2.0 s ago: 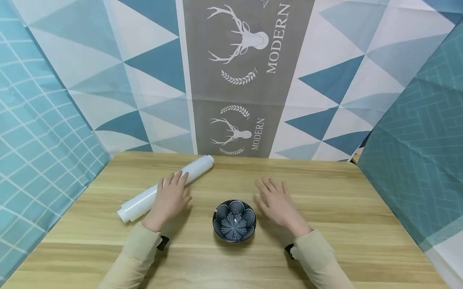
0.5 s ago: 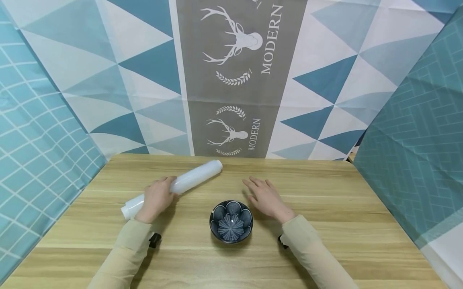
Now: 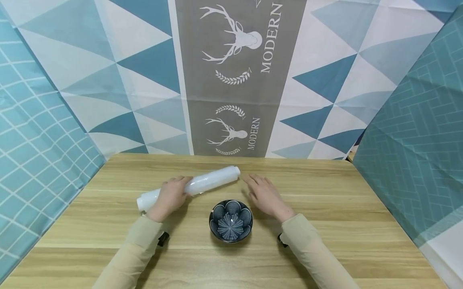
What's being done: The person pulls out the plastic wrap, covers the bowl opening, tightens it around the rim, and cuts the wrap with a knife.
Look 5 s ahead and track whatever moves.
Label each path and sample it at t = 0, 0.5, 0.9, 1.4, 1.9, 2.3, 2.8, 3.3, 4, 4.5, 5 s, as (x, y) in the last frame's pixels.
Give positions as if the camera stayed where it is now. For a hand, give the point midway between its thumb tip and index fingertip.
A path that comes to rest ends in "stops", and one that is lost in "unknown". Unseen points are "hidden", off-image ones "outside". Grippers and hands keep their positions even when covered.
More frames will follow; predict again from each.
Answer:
roll of plastic wrap: (190, 187) (204, 188) (217, 190) (226, 190) (226, 188) (226, 185) (227, 182) (227, 181) (228, 182) (230, 185) (232, 188)
left hand: (186, 187) (198, 188) (210, 189) (220, 189) (208, 185) (207, 187) (206, 181) (204, 178) (201, 178) (204, 182) (206, 184)
right hand: (242, 185) (243, 183) (244, 186) (247, 188) (248, 185) (249, 186) (248, 187) (251, 185) (252, 185) (256, 186) (258, 186)

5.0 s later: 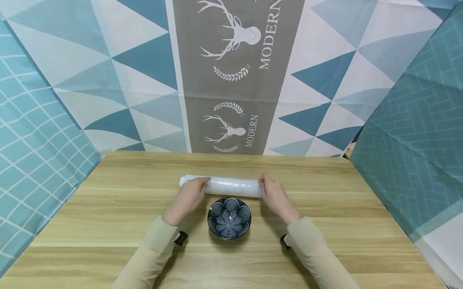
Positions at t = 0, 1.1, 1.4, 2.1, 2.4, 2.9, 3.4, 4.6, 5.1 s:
left hand: (204, 182) (204, 187) (204, 188) (201, 189) (200, 191) (202, 191) (201, 192) (195, 213) (193, 231)
right hand: (256, 184) (258, 187) (258, 188) (259, 189) (260, 190) (262, 189) (264, 190) (270, 211) (270, 226)

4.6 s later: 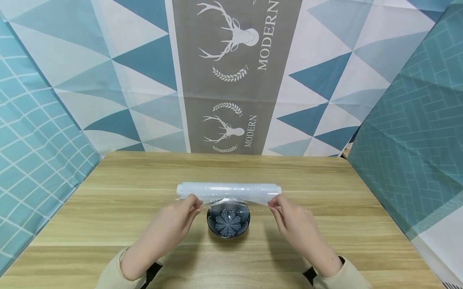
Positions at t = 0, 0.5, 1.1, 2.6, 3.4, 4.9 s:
left hand: (194, 211) (192, 229) (193, 246) (195, 232) (200, 223) (201, 225)
right hand: (269, 209) (269, 223) (266, 237) (260, 228) (251, 220) (247, 222)

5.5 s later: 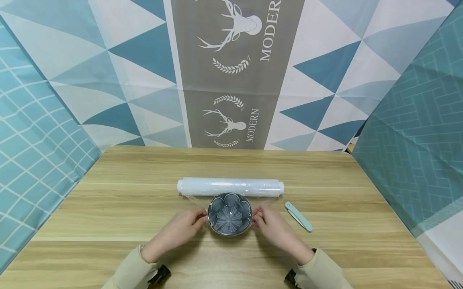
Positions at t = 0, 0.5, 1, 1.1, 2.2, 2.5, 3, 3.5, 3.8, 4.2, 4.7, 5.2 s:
roll of plastic wrap: (230, 187) (230, 187) (230, 187) (231, 187) (232, 187) (235, 187) (240, 189) (244, 190) (247, 192) (249, 196) (252, 201) (255, 206)
dark blue patterned bowl: (229, 214) (229, 214) (230, 214) (230, 214) (229, 215) (228, 215) (226, 214) (224, 212) (222, 212) (220, 210) (218, 209) (217, 206)
left hand: (203, 222) (197, 225) (210, 226) (211, 227) (215, 224) (212, 222) (210, 219) (206, 215) (203, 212) (200, 208) (197, 204) (198, 197)
right hand: (250, 218) (259, 208) unknown

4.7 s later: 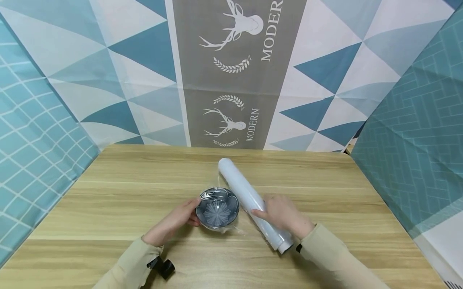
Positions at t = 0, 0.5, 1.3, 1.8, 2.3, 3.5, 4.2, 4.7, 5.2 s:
roll of plastic wrap: (251, 201) (254, 206) (256, 212) stops
mint green folding knife: hidden (310, 231) (310, 231) (310, 231) hidden (292, 210) (257, 193) (249, 190) (248, 191)
left hand: (197, 203) (198, 197) (198, 190) (198, 188) (202, 187) (220, 193) (236, 194) stops
right hand: (255, 208) (255, 218) (255, 222) (256, 222) (277, 215) (284, 213) (251, 186) (243, 181) (244, 183)

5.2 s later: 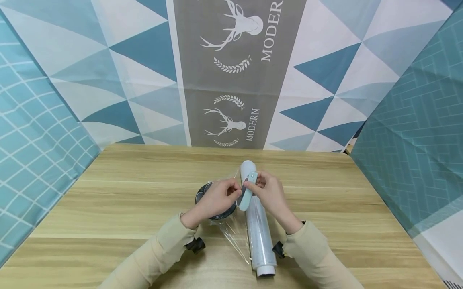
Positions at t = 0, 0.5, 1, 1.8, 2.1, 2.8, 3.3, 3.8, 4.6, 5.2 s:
mint green folding knife: (248, 190) (252, 192) (247, 201) (258, 182) (256, 177) (247, 172) (244, 176) (242, 175) (247, 176) (246, 179)
left hand: (236, 194) (226, 183) (228, 183) (227, 159) (227, 161) (227, 175) (225, 176) (228, 176) stops
right hand: (243, 183) (243, 192) (242, 209) (251, 187) (251, 176) (243, 173) (241, 178) (240, 179) (244, 177) (244, 181)

